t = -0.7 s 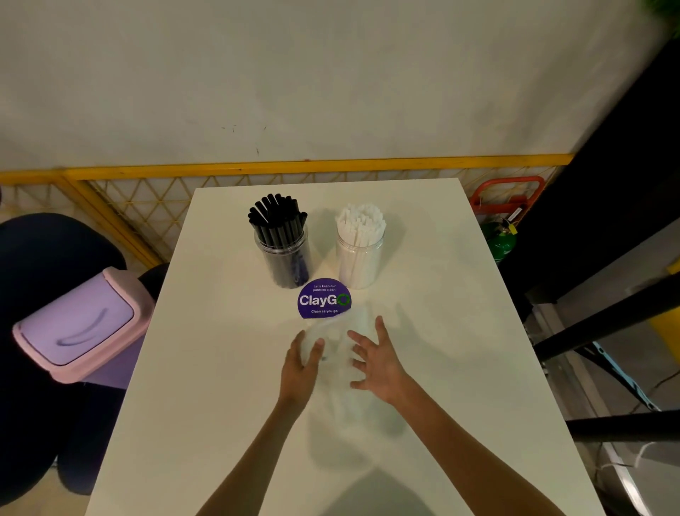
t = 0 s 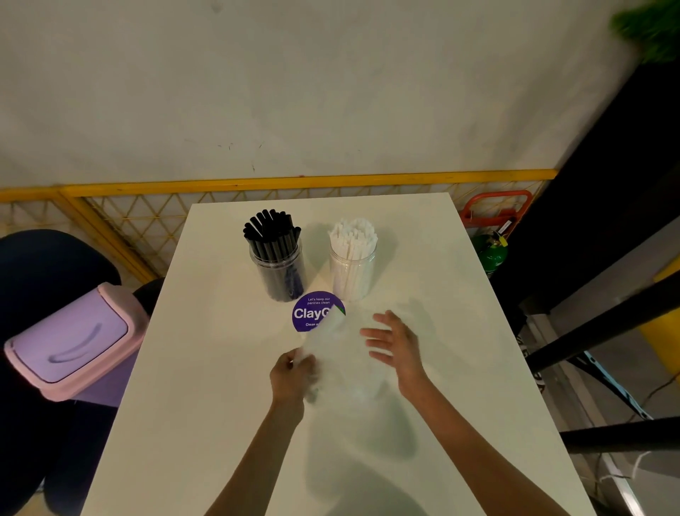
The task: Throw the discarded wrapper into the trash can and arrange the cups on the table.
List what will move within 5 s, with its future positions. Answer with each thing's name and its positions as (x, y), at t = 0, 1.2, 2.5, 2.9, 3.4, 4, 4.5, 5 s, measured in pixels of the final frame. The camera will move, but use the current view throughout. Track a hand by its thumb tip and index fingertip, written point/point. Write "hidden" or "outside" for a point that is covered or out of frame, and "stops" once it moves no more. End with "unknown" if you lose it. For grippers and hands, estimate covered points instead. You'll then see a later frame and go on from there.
clear plastic wrapper: (340, 360) (272, 372) (324, 336) (269, 336) (205, 337) (95, 330) hidden hidden
purple swing lid of trash can: (69, 336) (69, 336) (69, 336) (69, 336) (69, 336) (69, 336) (66, 318) (62, 318)
left hand: (312, 363)/(309, 359) (258, 345)/(266, 343) (323, 333)/(318, 325) (306, 323)/(301, 299) (207, 339)/(202, 313) (85, 342)/(94, 332) (116, 338)/(129, 337) (168, 321)/(175, 310)
right hand: (384, 312)/(369, 318) (262, 345)/(258, 342) (326, 319)/(315, 323) (315, 293)/(291, 310) (218, 283)/(182, 321) (114, 302)/(118, 313) (138, 302)/(135, 309) (193, 311)/(183, 322)

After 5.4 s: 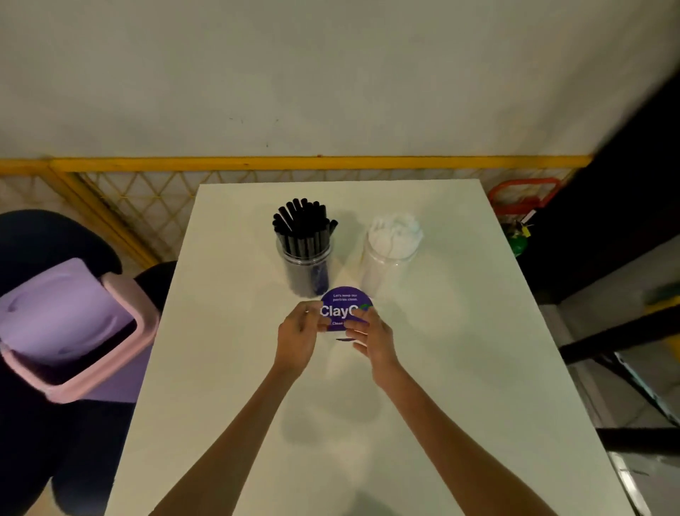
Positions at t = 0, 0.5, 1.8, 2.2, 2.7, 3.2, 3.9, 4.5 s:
clear cup of white straws: (389, 253) (389, 253) (380, 182) stops
clear cup of black straws: (305, 248) (305, 248) (305, 248) (305, 248) (305, 248) (305, 248) (314, 218) (325, 175)
left hand: (311, 309)/(321, 307) (357, 266)/(357, 271) (358, 183)/(356, 184) (358, 181)/(357, 182) (362, 208)/(357, 208) (297, 292)/(307, 296) (288, 225)/(297, 223) (301, 177)/(314, 175)
right hand: (363, 309)/(347, 315) (438, 264)/(428, 263) (403, 183)/(398, 179) (401, 177)/(395, 172) (403, 200)/(400, 197) (357, 249)/(351, 244) (340, 218)/(334, 209) (343, 183)/(342, 174)

